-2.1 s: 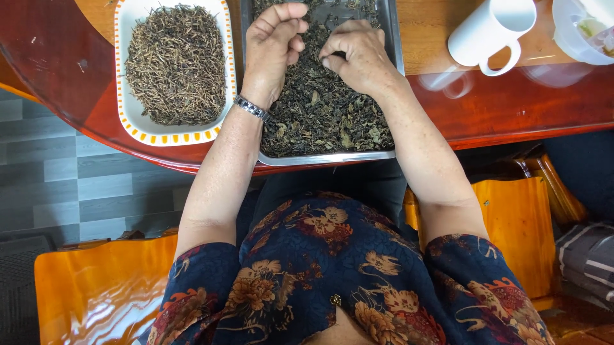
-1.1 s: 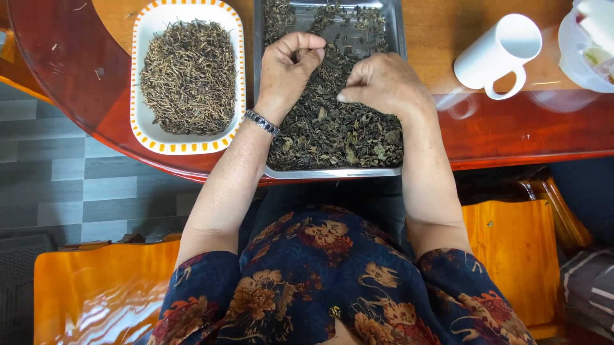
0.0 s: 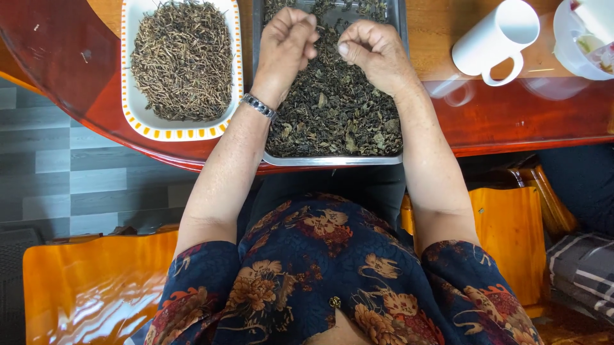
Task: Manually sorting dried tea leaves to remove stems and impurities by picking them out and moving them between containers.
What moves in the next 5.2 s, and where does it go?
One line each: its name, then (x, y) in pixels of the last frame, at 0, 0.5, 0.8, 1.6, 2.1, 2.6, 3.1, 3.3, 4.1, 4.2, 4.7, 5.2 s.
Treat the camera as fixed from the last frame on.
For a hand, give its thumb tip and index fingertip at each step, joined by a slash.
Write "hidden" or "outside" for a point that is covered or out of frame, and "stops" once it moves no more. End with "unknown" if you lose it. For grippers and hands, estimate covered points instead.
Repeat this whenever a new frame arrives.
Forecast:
left hand: (315, 21)/(315, 25) (337, 42)/(336, 40) (333, 40)/(330, 48) (298, 20)/(297, 20) (309, 26)/(305, 22) (325, 27)/(327, 21) (333, 26)/(326, 46) (338, 37)/(336, 38) (334, 34)/(335, 39) (331, 31)/(330, 38) (305, 21)/(307, 18) (303, 23)/(310, 15)
right hand: (339, 44)/(341, 50) (345, 32)/(344, 37) (341, 35)/(341, 39) (334, 66)/(326, 45) (331, 48)/(331, 44) (340, 35)/(340, 27) (340, 38)/(343, 29) (335, 39)/(340, 30) (338, 38)/(341, 22) (342, 35)/(344, 19) (324, 62)/(330, 45) (315, 56)/(320, 44)

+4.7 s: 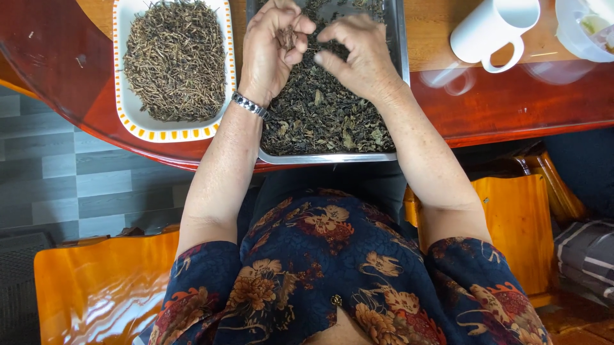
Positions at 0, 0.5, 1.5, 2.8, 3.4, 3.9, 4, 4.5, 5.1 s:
small bunch of tea stems: (286, 38) (284, 40) (286, 38) (283, 36) (285, 27) (277, 28) (275, 28) (267, 29) hidden
left hand: (294, 17)/(295, 13) (293, 18)/(298, 10) (297, 20)/(291, 26) (290, 10)/(287, 10) (310, 18)/(314, 9) (335, 44)/(332, 44) (334, 43)/(330, 45) (296, 15)/(296, 22) (177, 10)/outside
right hand: (316, 57)/(321, 39) (307, 52)/(311, 39) (311, 55)/(311, 54) (301, 89)/(308, 63) (318, 39)/(320, 34) (328, 24)/(329, 23) (331, 23)/(330, 21) (332, 25)/(336, 22) (337, 55)/(339, 43)

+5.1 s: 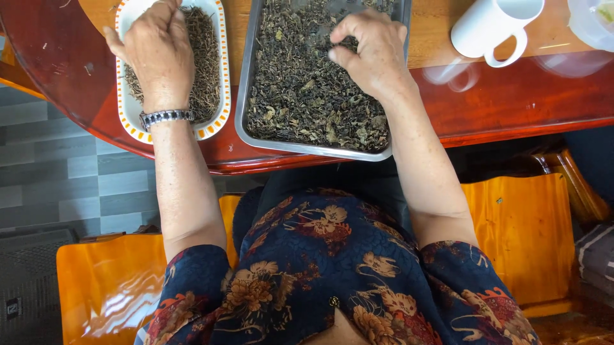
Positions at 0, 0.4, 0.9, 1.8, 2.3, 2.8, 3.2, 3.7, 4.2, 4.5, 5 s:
metal tray of tea leaves: (324, 61) (324, 61) (324, 61) (324, 61) (324, 61) (324, 61) (324, 61) (324, 61) (324, 61) (307, 59) (302, 82)
left hand: (175, 17)/(185, 4) (269, 11)/(281, 2) (284, 58)/(288, 48) (309, 62)/(311, 67) (197, 38)/(183, 16) (279, 18)/(283, 12) (286, 42)/(284, 33) (297, 36)/(310, 19) (290, 38)/(297, 27) (326, 82)/(330, 65) (316, 69)/(318, 58)
right hand: (332, 55)/(334, 43) (328, 61)/(336, 61) (349, 24)/(348, 43) (298, 41)/(309, 63) (300, 51)/(304, 47) (304, 45)/(308, 47) (349, 26)/(345, 18) (339, 25)/(327, 19) (372, 20)/(369, 10) (368, 41)/(361, 21) (365, 63)/(358, 40)

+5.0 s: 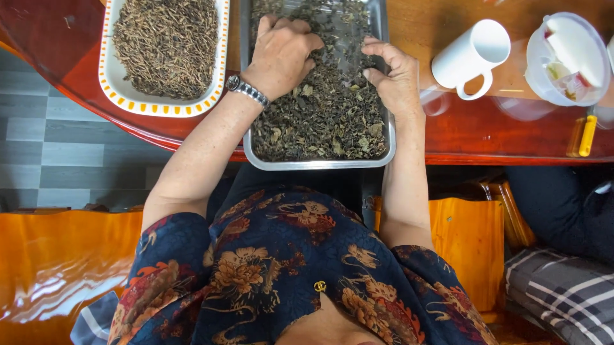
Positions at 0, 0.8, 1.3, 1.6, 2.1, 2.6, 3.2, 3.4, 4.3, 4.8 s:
left hand: (316, 66)/(320, 57) (339, 78)/(337, 79) (309, 62)/(315, 70) (301, 66)/(300, 67) (286, 62)/(282, 64) (217, 78)/(213, 67) (218, 94)/(215, 83) (218, 97)/(215, 86) (300, 96)/(295, 90) (322, 77)/(314, 76)
right hand: (363, 70)/(362, 47) (361, 70)/(361, 50) (363, 72)/(364, 54) (360, 75)/(360, 62) (357, 73)/(358, 62) (355, 76)/(356, 66) (349, 73)/(348, 60) (345, 71)/(347, 61) (324, 81)/(326, 82) (333, 72)/(338, 73)

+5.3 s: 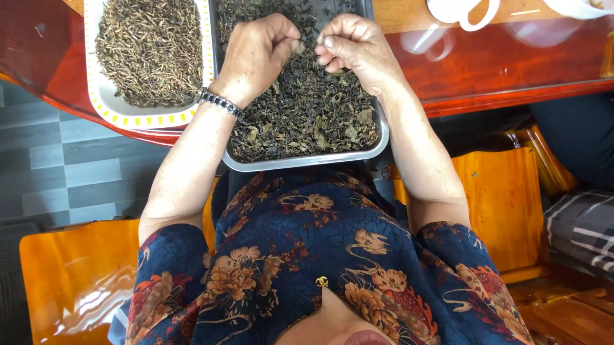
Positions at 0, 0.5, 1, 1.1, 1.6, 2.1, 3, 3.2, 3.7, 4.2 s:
left hand: (295, 38)/(297, 43) (331, 55)/(329, 40) (314, 35)/(303, 38) (294, 11)/(294, 13) (275, 9)/outside (296, 54)/(287, 52) (309, 47)/(307, 40) (297, 44)/(292, 46) (272, 75)/(272, 76) (273, 66)/(272, 70)
right hand: (321, 39)/(321, 41) (319, 50)/(317, 50) (320, 34)/(313, 32) (319, 25)/(315, 25) (322, 44)/(319, 41) (314, 24)/(314, 29) (302, 36)/(299, 15) (294, 30)/(291, 18) (285, 74)/(279, 59) (325, 38)/(322, 30)

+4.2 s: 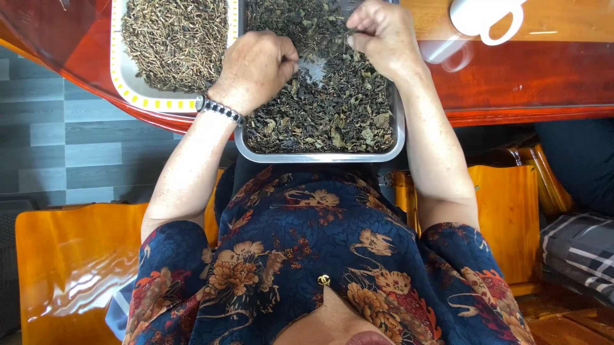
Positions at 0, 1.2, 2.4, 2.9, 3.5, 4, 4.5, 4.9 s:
left hand: (295, 62)/(294, 66) (313, 47)/(308, 46) outside/(299, 16) outside/(303, 8) (302, 12)/(310, 11) (308, 25)/(313, 17) (319, 35)/(323, 30) (348, 64)/(342, 74)
right hand: (348, 38)/(347, 30) (353, 57)/(350, 49) (320, 22)/(319, 24) (334, 7)/(334, 7) (346, 5)/(345, 25) (356, 64)/(352, 60) (356, 40)/(359, 45) (378, 14)/(372, 33)

